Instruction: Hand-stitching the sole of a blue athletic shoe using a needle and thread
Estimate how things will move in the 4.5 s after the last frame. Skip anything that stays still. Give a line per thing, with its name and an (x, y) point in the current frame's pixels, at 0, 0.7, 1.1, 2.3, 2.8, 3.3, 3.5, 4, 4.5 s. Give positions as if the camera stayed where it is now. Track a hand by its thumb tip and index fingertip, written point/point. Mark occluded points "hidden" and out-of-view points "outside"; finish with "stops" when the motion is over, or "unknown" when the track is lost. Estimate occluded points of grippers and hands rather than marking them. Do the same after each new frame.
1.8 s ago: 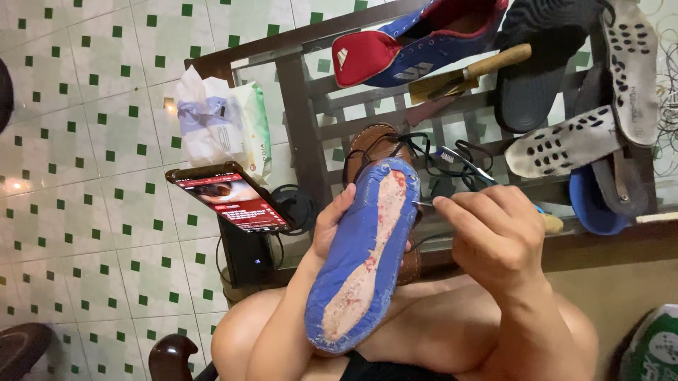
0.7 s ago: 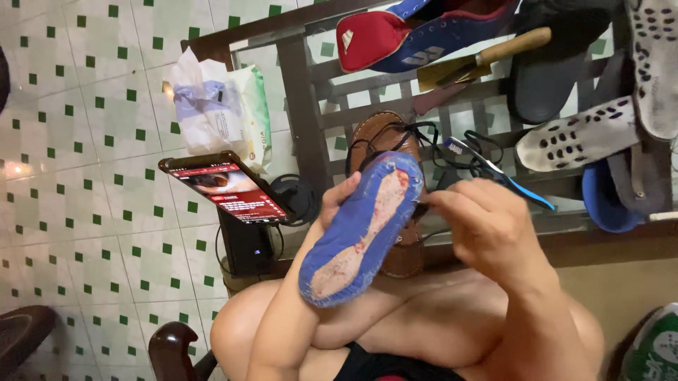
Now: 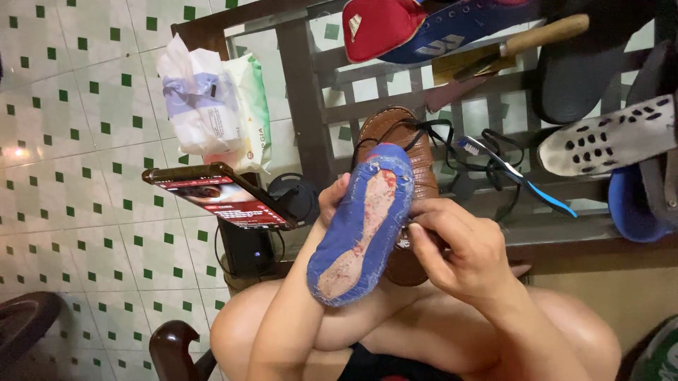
blue athletic shoe with exposed sole: (361, 225) (369, 220) (370, 220) (365, 216) (372, 214) (371, 216) (370, 213) (370, 222) (370, 224)
left hand: (346, 182)/(378, 193) (328, 188)/(351, 195) (327, 190)/(348, 196) (333, 165)/(353, 168) (347, 167)/(372, 170) (350, 166)/(372, 169) (354, 169)/(378, 171) (353, 176)/(388, 175) (357, 182)/(386, 184)
right hand: (412, 226)/(410, 229) (417, 218)/(415, 223) (421, 214)/(421, 223) unknown

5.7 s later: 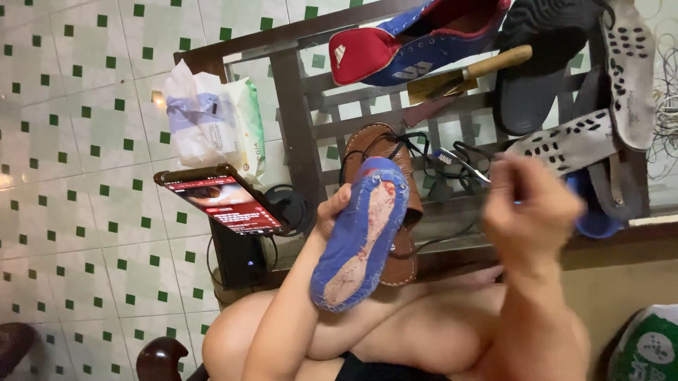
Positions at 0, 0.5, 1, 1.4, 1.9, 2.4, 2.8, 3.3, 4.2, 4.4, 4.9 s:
blue athletic shoe with exposed sole: (359, 234) (354, 229) (342, 224) (337, 224) (342, 225) (346, 226) (354, 227) (357, 228) (378, 234) (387, 235) (393, 235)
wooden-handled stitching awl: (487, 180) (473, 193) stops
small black lighter: hidden hidden hidden hidden hidden hidden hidden hidden (442, 168) (449, 187) (405, 224)
left hand: (348, 183)/(354, 206) (338, 179)/(351, 189) (331, 178)/(348, 182) (325, 181)/(345, 180) (326, 182)/(347, 179) (329, 180)/(351, 179) (334, 179)/(368, 173) (339, 180)/(375, 177) (360, 176)/(390, 181) (378, 182)/(396, 194) (385, 180)/(378, 205)
right hand: (505, 165)/(501, 158) (452, 183)/(446, 174) (426, 168)/(427, 166) (426, 164)/(425, 164) (426, 172)/(431, 167) (434, 171)/(443, 166) (498, 148)/(497, 149) (472, 184)/(469, 171) (446, 203)/(435, 162) (464, 197)/(446, 168) (425, 218)/(398, 213)

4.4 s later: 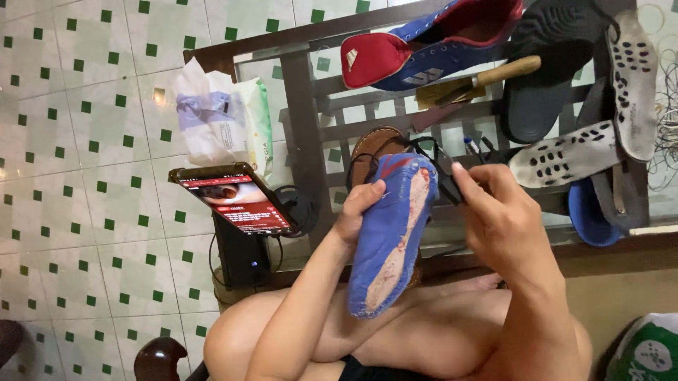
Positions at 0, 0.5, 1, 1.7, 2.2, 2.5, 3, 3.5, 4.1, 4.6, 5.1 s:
blue athletic shoe with exposed sole: (392, 233) (396, 233) (389, 239) (392, 239) (397, 233) (399, 243) (444, 196) (457, 193) (433, 203) (421, 204) (385, 189)
small black lighter: (453, 186) (412, 220) hidden hidden (479, 170) (442, 228) (510, 193) (543, 180) (537, 194) (484, 207) (458, 190)
left hand: (384, 180)/(401, 193) (389, 179)/(382, 204) (394, 185)/(379, 211) (406, 188)/(386, 212) (402, 209)/(396, 215) (422, 238)/(381, 225) (428, 268)/(375, 167) (429, 301)/(407, 197) (410, 294)/(395, 188) (417, 307)/(387, 182) (401, 289)/(367, 178)
right hand: (468, 197)/(451, 168) (432, 215)/(406, 210) (440, 198)/(418, 188) (468, 178)/(447, 168) (487, 177)/(482, 162) (447, 239)/(434, 229) (516, 198)/(510, 184) (557, 186)/(545, 173) (523, 201)/(530, 190) (490, 227)/(461, 227) (462, 201)/(464, 188)

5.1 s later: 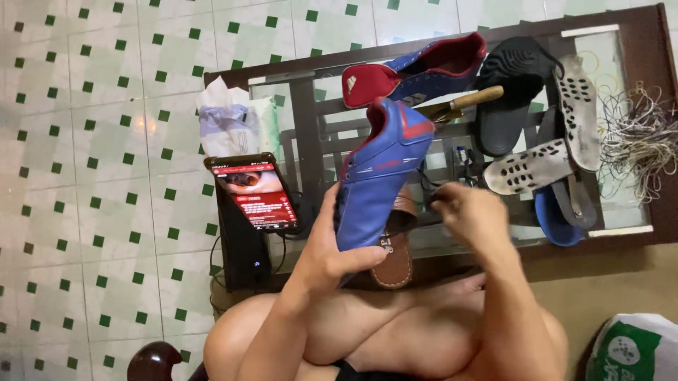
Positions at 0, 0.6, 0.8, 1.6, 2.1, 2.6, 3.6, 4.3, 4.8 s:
blue athletic shoe with exposed sole: (379, 180) (380, 181) (383, 180) (407, 205) (409, 210) stops
wooden-handled stitching awl: hidden (462, 212) (465, 206) (482, 218) (485, 222) (481, 222) (487, 218) stops
left hand: (394, 259)/(363, 176) (395, 253)/(367, 177) (395, 254)/(371, 180) (363, 231)/(417, 213) (362, 239)/(421, 222) (365, 245)/(418, 220) (371, 249)/(419, 225) (381, 244)/(418, 217) (372, 253)/(417, 223)
right hand: (440, 207)/(442, 196) (450, 194)/(463, 198) (465, 183)/(472, 191) (459, 204)/(450, 199) (472, 210)/(462, 204) (477, 209)/(461, 201) (482, 212)/(462, 201) (477, 204)/(455, 208) (478, 213)/(463, 200)

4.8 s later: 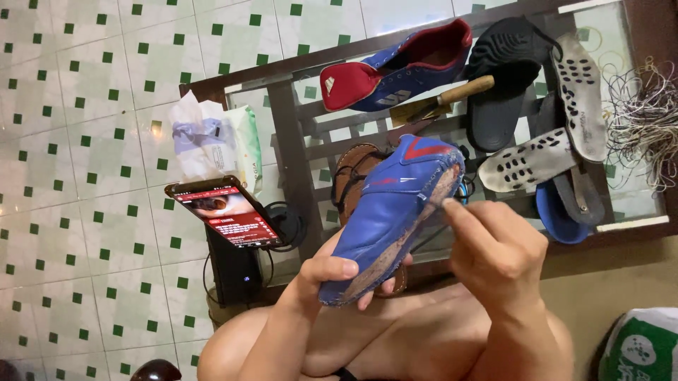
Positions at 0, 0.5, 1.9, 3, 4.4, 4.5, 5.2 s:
left hand: (348, 267)/(401, 228) (349, 266)/(400, 225) (348, 264)/(396, 225) (359, 257)/(390, 208) (357, 255)/(397, 224) (356, 253)/(399, 224) (349, 252)/(395, 224)
right hand: (463, 217)/(445, 206) (458, 214)/(442, 205) (454, 221)/(434, 208) (464, 210)/(432, 210) (471, 208)/(436, 204) (473, 208)/(440, 207) (460, 203)/(437, 209)

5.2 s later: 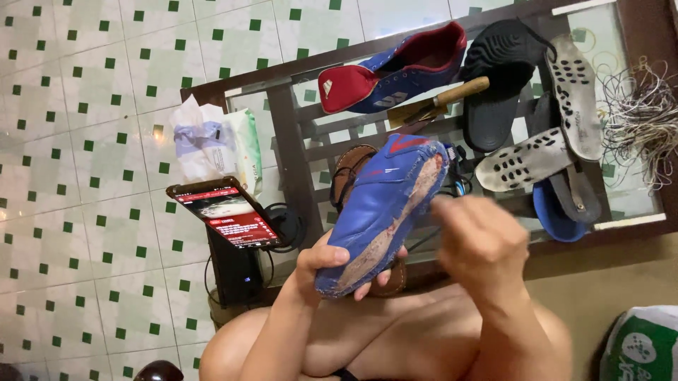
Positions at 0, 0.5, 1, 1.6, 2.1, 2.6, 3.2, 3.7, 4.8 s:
blue athletic shoe with exposed sole: (383, 214) (399, 218) (419, 282) (393, 231) (414, 209) (405, 198) (371, 183) (370, 184) (380, 187)
wooden-handled stitching awl: (464, 224) (463, 217) (446, 237) (488, 216) (524, 198) (509, 192) (410, 254) (413, 258) (404, 263)
left hand: (348, 255)/(392, 226) (358, 265)/(408, 235) (371, 254)/(364, 200) (336, 262)/(317, 229) (341, 261)/(324, 229) (356, 239)/(350, 202) (321, 229)/(321, 195) (318, 227)/(319, 196) (321, 233)/(321, 201)
right hand: (455, 205)/(433, 211) (431, 210)/(431, 210) (411, 270)/(413, 251) (428, 222)/(438, 182) (485, 203)/(476, 187) (493, 170)/(499, 147) (381, 242)/(374, 242) (391, 247)/(375, 250) (382, 248)/(370, 244)

